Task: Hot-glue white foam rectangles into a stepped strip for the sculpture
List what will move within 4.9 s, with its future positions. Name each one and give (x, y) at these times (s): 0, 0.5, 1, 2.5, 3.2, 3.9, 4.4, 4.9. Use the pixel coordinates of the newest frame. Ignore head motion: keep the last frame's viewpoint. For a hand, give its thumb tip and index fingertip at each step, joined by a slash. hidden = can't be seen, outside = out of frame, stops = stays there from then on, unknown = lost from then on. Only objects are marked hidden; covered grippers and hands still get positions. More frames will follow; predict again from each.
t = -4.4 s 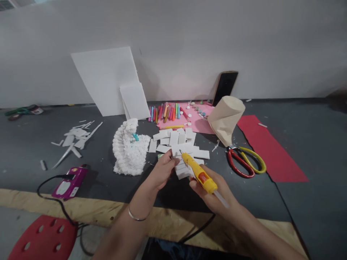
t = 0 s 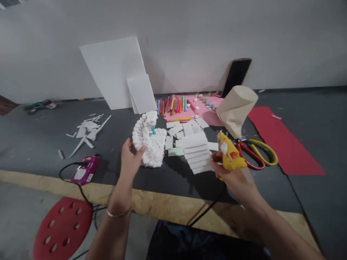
yellow hot glue gun: hidden hidden (226, 160) (257, 160) (258, 160) (256, 160) stops
stepped white foam strip: hidden hidden (192, 161) (218, 156) stops
curved white textured sculpture: (149, 140) (148, 143) (155, 138) (195, 125) (198, 122) (195, 123) stops
left hand: (144, 147)/(133, 139) (153, 170)/(154, 165) (155, 166)/(158, 164) (186, 146)/(194, 143) (189, 144)/(190, 143) (187, 152)/(190, 147) (182, 155)/(185, 149) (184, 152)/(186, 148)

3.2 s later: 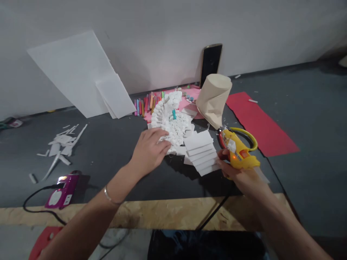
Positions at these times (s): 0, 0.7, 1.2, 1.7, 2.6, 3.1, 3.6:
left hand: (169, 146)/(171, 144) (170, 154)/(172, 147) (165, 158)/(167, 151) (167, 154)/(169, 149) (156, 157)/(159, 149) (151, 142)/(168, 137) (161, 122)/(176, 126)

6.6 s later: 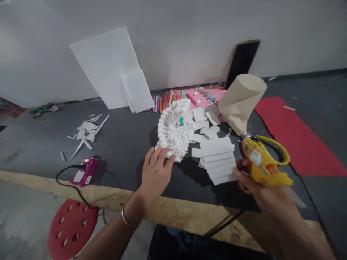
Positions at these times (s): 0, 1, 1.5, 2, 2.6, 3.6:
left hand: (168, 162)/(175, 156) (167, 163)/(174, 152) (168, 161)/(174, 154) (170, 158)/(172, 144) (169, 156)/(172, 145) (167, 145)/(169, 136)

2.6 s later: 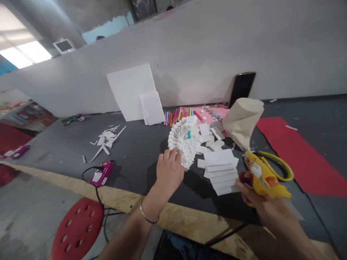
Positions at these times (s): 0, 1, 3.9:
left hand: (178, 163)/(181, 154) (177, 153)/(178, 146) (177, 135)/(180, 135)

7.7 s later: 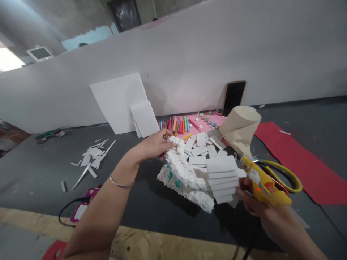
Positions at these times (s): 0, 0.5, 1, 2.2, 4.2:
yellow hot glue gun: (265, 185) (266, 182) (268, 181) (262, 176) (247, 182)
stepped white foam strip: (223, 179) (225, 176) (225, 176) (220, 169) (211, 181)
curved white textured sculpture: (184, 177) (186, 176) (159, 149) (147, 151) (147, 151)
left hand: (175, 147)/(174, 138) (176, 146)/(174, 140) (138, 131)/(135, 126) (228, 194)/(224, 178) (202, 171)/(205, 169)
right hand: (236, 187)/(242, 185) (237, 185)/(241, 182) (241, 187)/(244, 183) (235, 181)/(239, 178) (227, 190)/(232, 185)

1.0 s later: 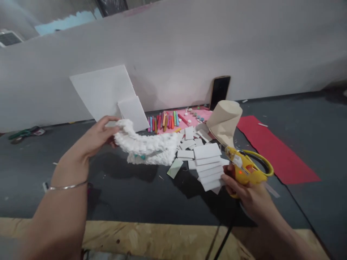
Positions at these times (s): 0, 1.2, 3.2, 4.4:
yellow hot glue gun: (245, 169) (239, 164) (228, 171) hidden
stepped white foam strip: (209, 167) (205, 161) (196, 172) hidden
curved white textured sculpture: (147, 145) (135, 147) stops
greenish-white foam rectangle: (175, 168) (175, 168) hidden (177, 153)
left hand: (124, 127)/(122, 122) (210, 183)/(208, 169) (188, 164)/(192, 161) (175, 155)/(178, 152)
right hand: (222, 176)/(226, 172) (217, 171)/(221, 168) (210, 179)/(216, 174) unknown

